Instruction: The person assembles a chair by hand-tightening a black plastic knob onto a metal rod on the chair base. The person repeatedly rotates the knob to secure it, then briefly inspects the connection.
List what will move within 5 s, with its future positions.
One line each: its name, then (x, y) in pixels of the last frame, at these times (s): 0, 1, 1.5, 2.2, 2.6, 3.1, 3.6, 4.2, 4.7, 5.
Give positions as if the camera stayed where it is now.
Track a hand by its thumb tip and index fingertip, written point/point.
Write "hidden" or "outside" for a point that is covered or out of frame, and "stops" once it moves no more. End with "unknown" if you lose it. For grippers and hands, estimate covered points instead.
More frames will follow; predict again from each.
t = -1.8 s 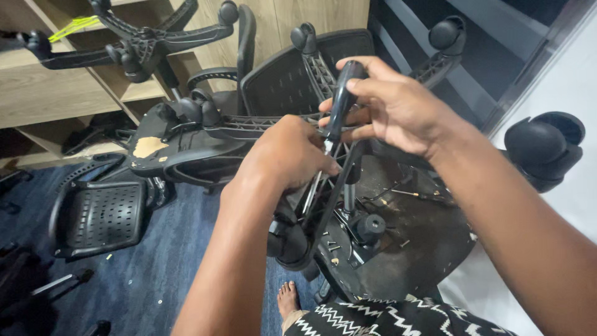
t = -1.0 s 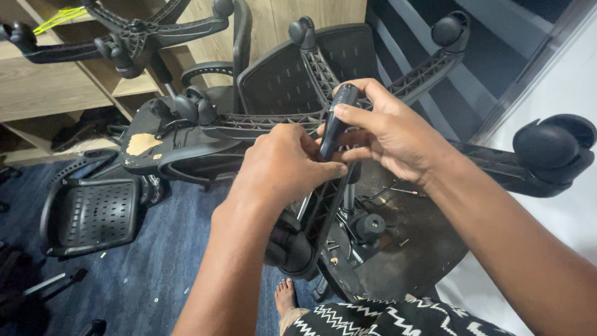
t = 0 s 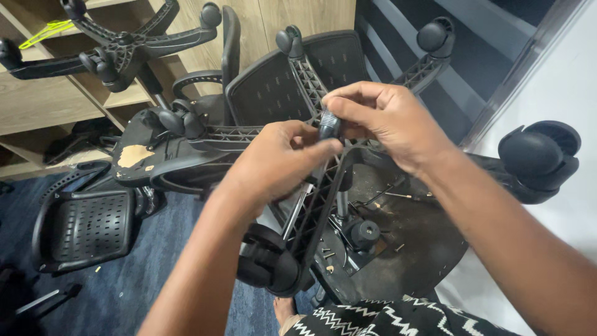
black-handled screwdriver: (322, 157) (304, 150) (305, 153) (309, 157) (305, 155) (302, 151) (306, 151) (310, 144) (310, 151) (321, 151)
left hand: (335, 149)/(324, 148) (300, 161)/(309, 146) (316, 172)/(306, 155) (313, 174)/(308, 162) (317, 170)/(298, 150) (312, 168)/(312, 163) (318, 163)/(309, 148) (314, 155)/(313, 157) (315, 155)/(317, 158) (322, 162)/(307, 159)
right hand: (336, 103)/(326, 101) (329, 105)/(307, 93) (330, 107)/(314, 104) (335, 99)/(308, 102) (313, 96)/(301, 101) (305, 94)/(286, 93) (305, 95)/(302, 99) (317, 88)/(313, 97) (321, 93)/(306, 99) (314, 107)/(322, 106)

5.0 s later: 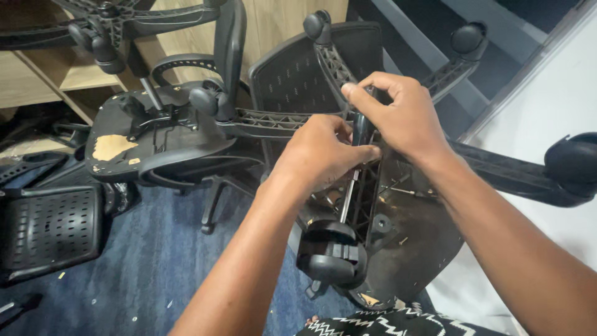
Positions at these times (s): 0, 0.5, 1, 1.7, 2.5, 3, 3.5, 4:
black-handled screwdriver: (360, 145) (342, 141) (330, 147) (320, 159) (324, 150) (334, 151) (336, 149) (321, 145)
left hand: (365, 156)/(345, 153) (352, 150)/(339, 160) (343, 147)/(329, 150) (332, 171)/(308, 156) (328, 152)/(325, 145) (345, 153)/(335, 156) (345, 155)/(335, 149) (333, 152)/(325, 148)
right hand: (355, 98)/(357, 98) (333, 89)/(342, 97) (321, 92)/(317, 94) (320, 92)/(314, 110) (331, 79)/(302, 87) (334, 87)/(319, 98) (331, 82)/(327, 102) (318, 90)/(320, 101)

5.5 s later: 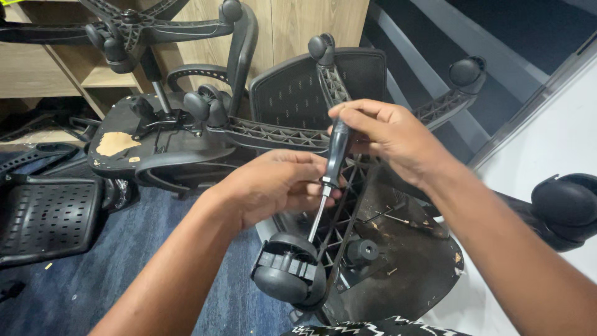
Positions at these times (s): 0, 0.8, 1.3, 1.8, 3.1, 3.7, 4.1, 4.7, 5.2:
left hand: (327, 164)/(340, 171) (336, 181)/(320, 183) (330, 191)/(315, 183) (338, 180)/(327, 186) (353, 173)/(357, 179) (355, 165)/(362, 175) (341, 166)/(342, 180) (348, 176)/(335, 190) (343, 165)/(331, 176)
right hand: (347, 112)/(332, 117) (336, 97)/(326, 110) (334, 108)/(328, 108) (334, 107)/(328, 106) (347, 97)/(324, 104) (348, 92)/(325, 101) (346, 104)/(330, 107) stops

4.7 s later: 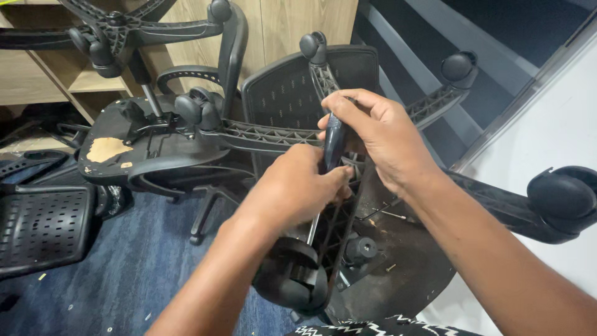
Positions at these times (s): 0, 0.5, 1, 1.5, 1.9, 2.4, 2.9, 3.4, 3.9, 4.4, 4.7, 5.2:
left hand: (343, 175)/(331, 190) (338, 164)/(326, 175) (335, 154)/(347, 163) (333, 154)/(351, 163) (341, 162)/(354, 167) (347, 162)/(358, 166) (339, 174)/(333, 178) (333, 180)/(324, 172) (336, 183)/(330, 174) (330, 163)/(336, 162) (340, 168)/(356, 168) (346, 171)/(356, 173)
right hand: (336, 101)/(325, 105) (339, 103)/(325, 104) (345, 97)/(326, 99) (350, 96)/(325, 97) (361, 95)/(330, 92) (357, 89)/(328, 91) (343, 94)/(323, 99) (338, 101)/(329, 105) (343, 102)/(329, 104) (356, 97)/(335, 104) (364, 101)/(333, 94) (367, 105)/(339, 98)

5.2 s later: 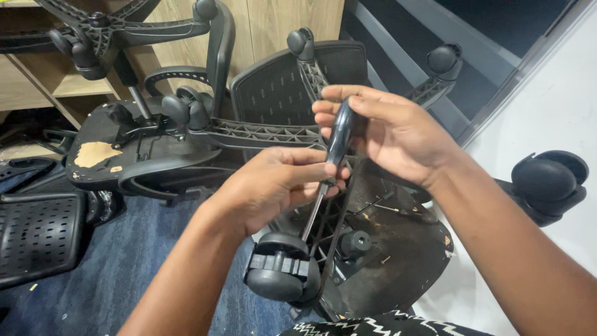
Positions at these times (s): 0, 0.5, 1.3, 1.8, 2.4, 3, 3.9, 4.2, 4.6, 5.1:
left hand: (338, 164)/(348, 166) (331, 171)/(324, 175) (335, 164)/(351, 164) (332, 162)/(352, 161) (330, 159)/(353, 162) (323, 153)/(342, 161) (345, 163)/(354, 164) (333, 153)/(333, 161) (326, 157)/(344, 160) (332, 163)/(350, 166)
right hand: (356, 98)/(329, 93) (349, 97)/(326, 94) (363, 97)/(329, 88) (366, 95)/(336, 83) (363, 100)/(337, 89) (358, 100)/(333, 97) (361, 100)/(341, 93) (347, 105)/(341, 104) (361, 109)/(336, 94) (356, 98)/(333, 93)

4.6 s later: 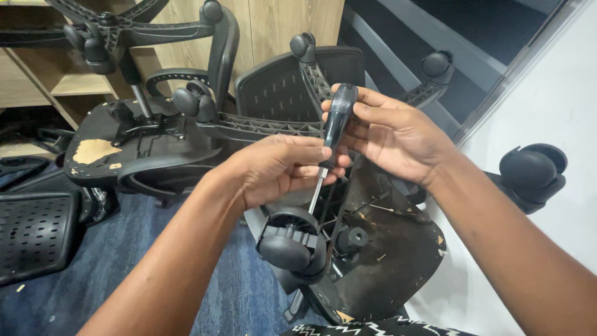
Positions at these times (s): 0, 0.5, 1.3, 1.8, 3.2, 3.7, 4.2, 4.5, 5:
black-handled screwdriver: (329, 147) (339, 148) (332, 149) (331, 149) (339, 152) (341, 150) (340, 151) (344, 148) (332, 146)
left hand: (329, 149)/(345, 153) (335, 153)/(351, 157) (336, 149)/(343, 156) (336, 146)/(351, 152) (351, 156)/(350, 163) (348, 156)/(351, 158) (342, 170)/(335, 170) (343, 155)/(358, 156) (337, 154)/(351, 156)
right hand: (362, 104)/(339, 91) (358, 93)/(336, 89) (343, 97)/(335, 97) (352, 96)/(329, 87) (355, 97)/(337, 96) (349, 96)/(339, 100) (339, 102)/(340, 102) (373, 95)/(343, 83) (359, 89)/(333, 87)

